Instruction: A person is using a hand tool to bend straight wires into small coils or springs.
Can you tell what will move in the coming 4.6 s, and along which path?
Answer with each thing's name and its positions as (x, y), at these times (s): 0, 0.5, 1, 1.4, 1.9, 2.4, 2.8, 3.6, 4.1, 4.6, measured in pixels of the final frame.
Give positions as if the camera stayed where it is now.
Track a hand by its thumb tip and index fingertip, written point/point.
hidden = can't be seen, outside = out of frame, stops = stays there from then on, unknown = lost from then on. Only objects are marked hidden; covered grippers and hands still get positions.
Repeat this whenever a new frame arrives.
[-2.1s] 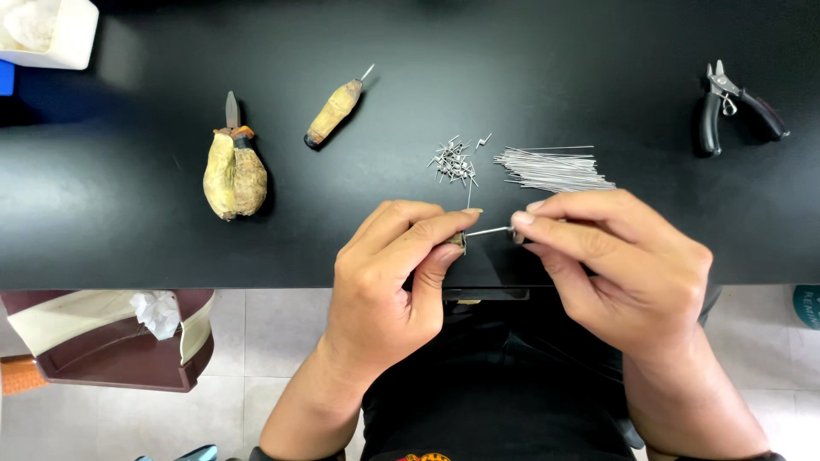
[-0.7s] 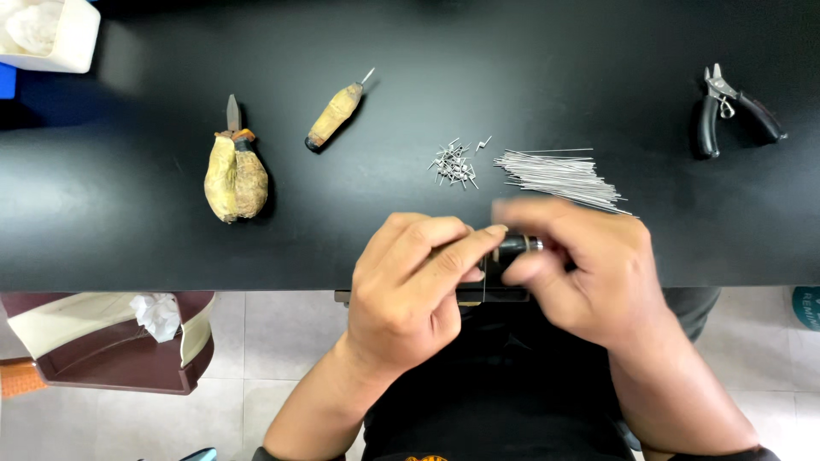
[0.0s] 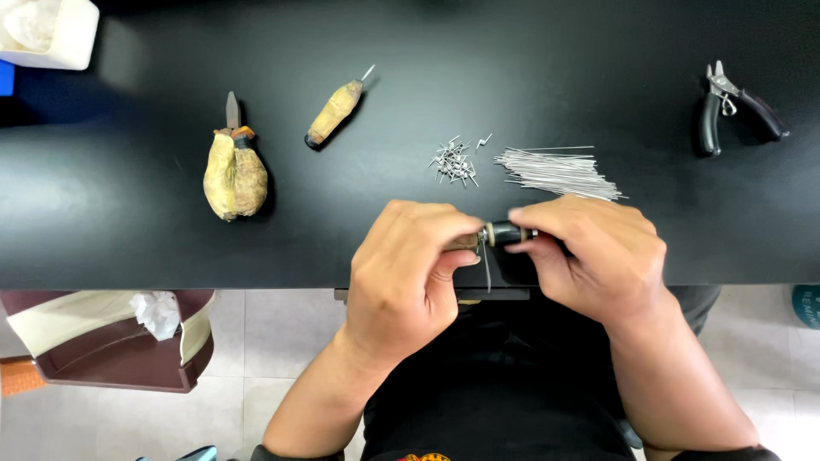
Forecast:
wooden-handled mandrel tool: (464, 241) (469, 241) (465, 238) (453, 232) (419, 198) (443, 239) (464, 284) (459, 266) (462, 240) (457, 244)
black cylindrical winding tool: (510, 233) (512, 234) (510, 230) (510, 226) (553, 213) (599, 200) hidden hidden (532, 241) (518, 238)
thin metal wire: (487, 262) (488, 254) (482, 239) (482, 228) hidden hidden hidden hidden hidden hidden
thin metal wire: hidden hidden hidden hidden hidden hidden (498, 300) (484, 281) (479, 197) (479, 216)
left hand: (458, 239)/(476, 229) (465, 239)/(482, 226) (464, 239)/(477, 224) (463, 237)/(451, 224) (433, 196)/(423, 186) (456, 235)/(472, 200) (477, 288)/(511, 233) (476, 276)/(499, 240) (458, 236)/(479, 217) (455, 240)/(479, 229)
right hand: (522, 217)/(518, 218) (534, 216)/(522, 220) (503, 232)/(504, 218) (503, 232)/(483, 198) (548, 175)/(555, 184) (556, 174)/(556, 191) (513, 265)/(508, 291) (521, 245)/(517, 265) (518, 242)/(512, 220) (533, 228)/(520, 239)

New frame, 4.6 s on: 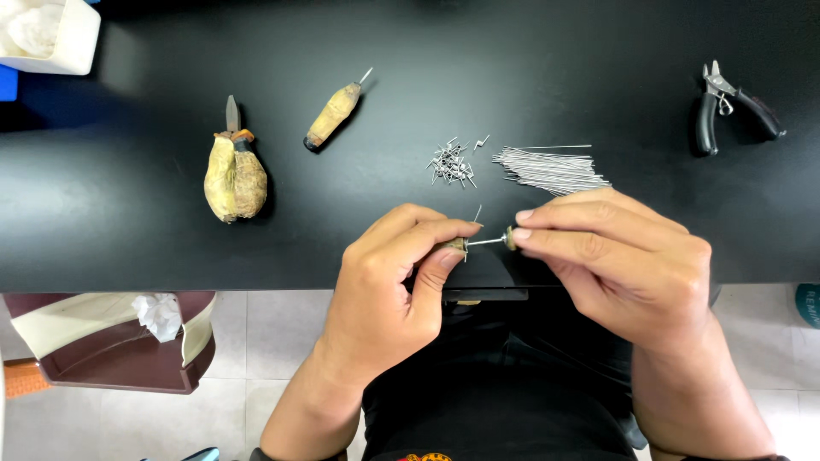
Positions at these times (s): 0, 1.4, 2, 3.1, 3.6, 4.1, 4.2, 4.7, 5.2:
wooden-handled mandrel tool: (454, 246) (477, 259) (478, 256) (466, 238) (406, 213) (412, 199) (424, 211) (462, 269) (459, 281)
black cylindrical winding tool: (515, 239) (513, 246) (513, 242) (510, 230) hidden hidden hidden (581, 264) (584, 260)
thin metal wire: (475, 218) (486, 268) (488, 258) (487, 234) hidden hidden hidden hidden hidden
thin metal wire: hidden hidden hidden hidden hidden hidden hidden (509, 277) (492, 297)
left hand: (452, 241)/(476, 231) (454, 233)/(497, 227) (448, 229)/(498, 226) (460, 244)/(463, 242) (436, 193)/(425, 188) (420, 193)/(427, 163) (434, 207)/(443, 177) (477, 267)/(503, 223) (476, 283)/(506, 230)
right hand: (530, 229)/(517, 241) (532, 218)/(541, 279) (540, 223)/(529, 272) (510, 227)/(494, 236) (550, 185)/(561, 152) (554, 166)/(564, 187) (559, 165)/(569, 180) (513, 262)/(518, 268) (509, 261)/(503, 289)

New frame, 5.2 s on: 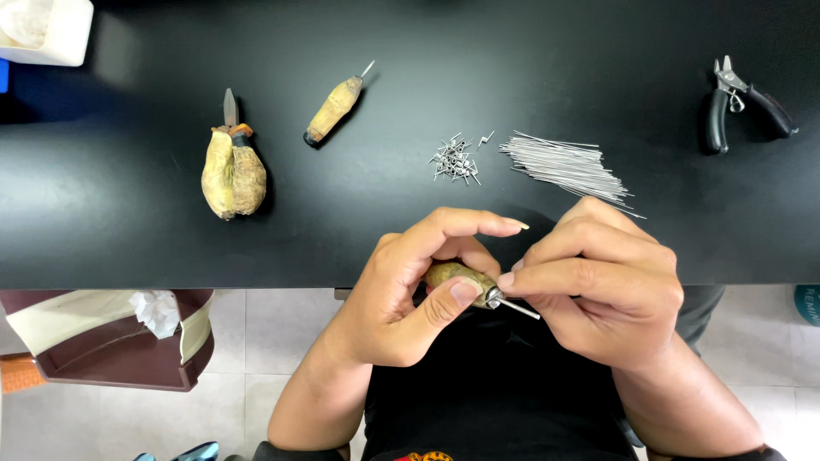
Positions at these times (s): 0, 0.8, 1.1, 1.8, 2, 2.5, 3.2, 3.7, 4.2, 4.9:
wooden-handled mandrel tool: (461, 279) (468, 268) (459, 239) (477, 257) (475, 253) (474, 245) (473, 241) (477, 241) (475, 239) (435, 211)
black cylindrical winding tool: (589, 259) (594, 252) (547, 238) (502, 256) (515, 247) (513, 231) (505, 230) (512, 231) (511, 226) (576, 185)
thin metal wire: (495, 296) (488, 268) (480, 189) (496, 223) (500, 292) (481, 255) (481, 251) (485, 250) (483, 238) (459, 198)
left hand: (478, 282)/(509, 228) (474, 261)/(506, 249) (451, 232)/(478, 214) (476, 256)/(493, 244) (484, 264)/(493, 227) (457, 222)/(490, 214) (457, 218)/(488, 217) (454, 216)/(492, 214) (459, 216)/(488, 210) (450, 210)/(447, 197)
right hand: (511, 258)/(506, 287) (525, 240)/(551, 234) (527, 254)/(533, 225) (516, 249)/(511, 252) (513, 260)/(529, 242) (502, 234)/(501, 209) (531, 215)/(525, 229) (502, 236)/(524, 223) (496, 239)/(516, 204) (559, 196)/(556, 186)

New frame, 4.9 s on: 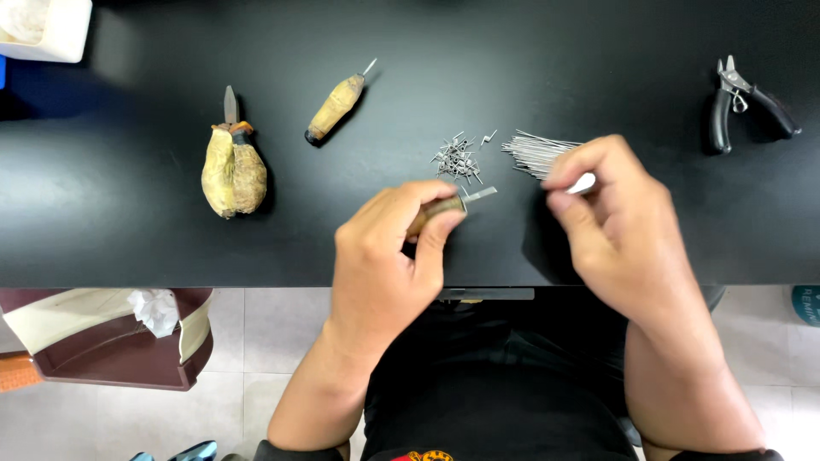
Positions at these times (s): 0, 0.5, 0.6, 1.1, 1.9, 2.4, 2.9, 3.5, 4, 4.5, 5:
wooden-handled mandrel tool: (439, 209) (419, 191) (416, 193) (463, 253) (461, 271) (464, 238) (478, 255) (491, 255) (488, 256) (488, 257) (479, 240)
black cylindrical winding tool: (580, 183) (585, 209) (586, 215) (592, 249) (560, 235) (541, 228) (510, 251) (524, 238) (522, 243) (521, 243) (514, 233)
thin metal wire: hidden hidden hidden (515, 257) (493, 285) (478, 186) (501, 280) (501, 277) (499, 268) (496, 260) (492, 239)
left hand: (454, 208)/(451, 195) (419, 185)/(428, 164) (419, 187)/(428, 160) (471, 249)/(500, 214) (480, 271)/(502, 223) (457, 234)/(480, 210) (480, 252)/(497, 237) (468, 232)/(509, 223) (461, 228)/(511, 223) (459, 228)/(509, 219) (473, 224)/(496, 217)
right hand: (563, 195)/(561, 184) (567, 163)/(573, 182) (570, 162)/(573, 177) (523, 243)/(527, 253) (514, 257)/(504, 275) (534, 237)/(542, 218) (520, 254)/(519, 248) (549, 236)/(514, 240) (550, 220)/(560, 274) (545, 211)/(547, 276) (530, 205)/(536, 269)

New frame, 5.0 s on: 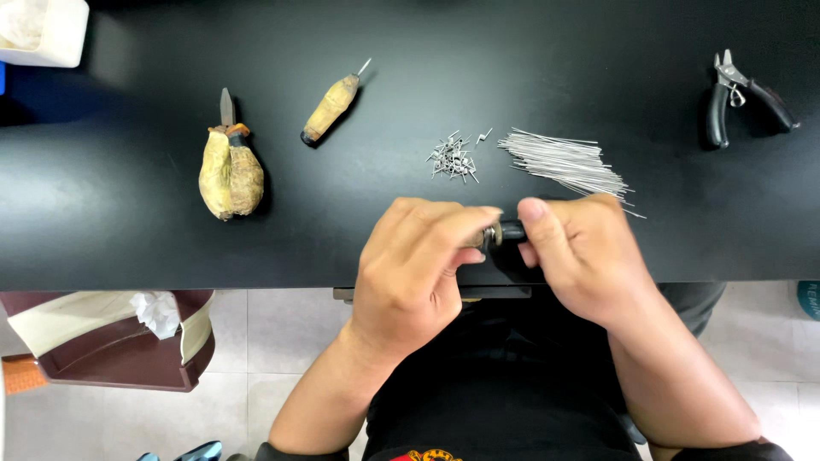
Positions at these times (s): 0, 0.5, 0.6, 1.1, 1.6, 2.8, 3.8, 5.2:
wooden-handled mandrel tool: (474, 239) (474, 237) (473, 237) (417, 203) (422, 207) (455, 277) (464, 253) (475, 252)
black cylindrical winding tool: (511, 232) (510, 232) (509, 232) hidden hidden hidden (501, 249) (515, 239)
thin metal wire: hidden hidden hidden hidden hidden (490, 294) (484, 220) (485, 261)
left hand: (468, 223)/(491, 216) (441, 223)/(458, 247) (455, 224)/(458, 250) (439, 196)/(425, 183) (432, 203)/(441, 172) (471, 279)/(498, 226) (468, 250)/(485, 235) (458, 224)/(493, 220)
right hand: (526, 204)/(534, 267) (526, 209)/(538, 263) (521, 207)/(535, 267) (542, 173)/(559, 158) (565, 158)/(573, 169) (497, 265)/(497, 284) (508, 246)/(499, 249) (510, 231)/(529, 226)

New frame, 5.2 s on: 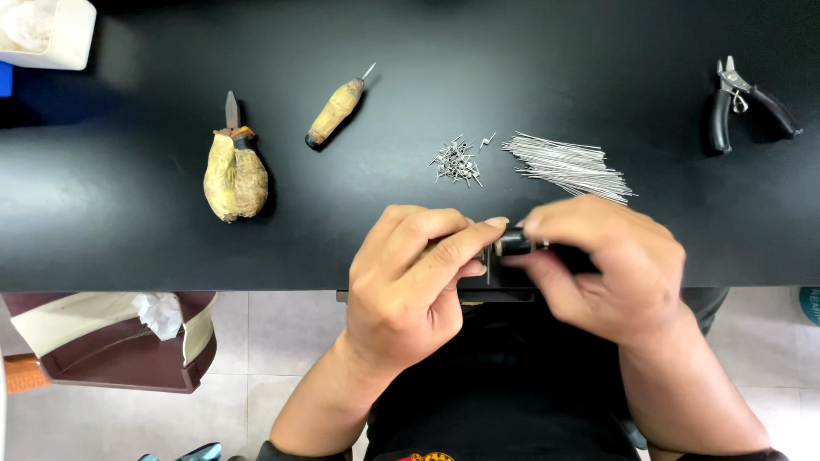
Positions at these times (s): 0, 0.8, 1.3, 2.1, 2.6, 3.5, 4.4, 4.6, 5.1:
wooden-handled mandrel tool: (478, 255) (478, 246) (481, 243) (418, 202) (426, 207) (462, 273) (460, 238) (473, 246) (485, 255)
thin metal wire: (488, 264) (495, 239) (499, 234) hidden hidden hidden hidden hidden hidden
thin metal wire: hidden hidden hidden hidden hidden (496, 287) (481, 207) (493, 217) (490, 212)
left hand: (461, 227)/(496, 223) (471, 229)/(496, 215) (455, 228)/(467, 261) (437, 187)/(426, 179) (438, 203)/(442, 169) (480, 274)/(503, 221) (457, 234)/(482, 220) (474, 245)/(491, 231) (481, 248)/(488, 241)
right hand: (512, 234)/(532, 230) (546, 219)/(549, 263) (537, 210)/(555, 269) (566, 169)/(569, 183) (582, 157)/(577, 169) (500, 266)/(507, 282) (526, 222)/(521, 233) (511, 246)/(513, 241) (548, 247)/(533, 243)

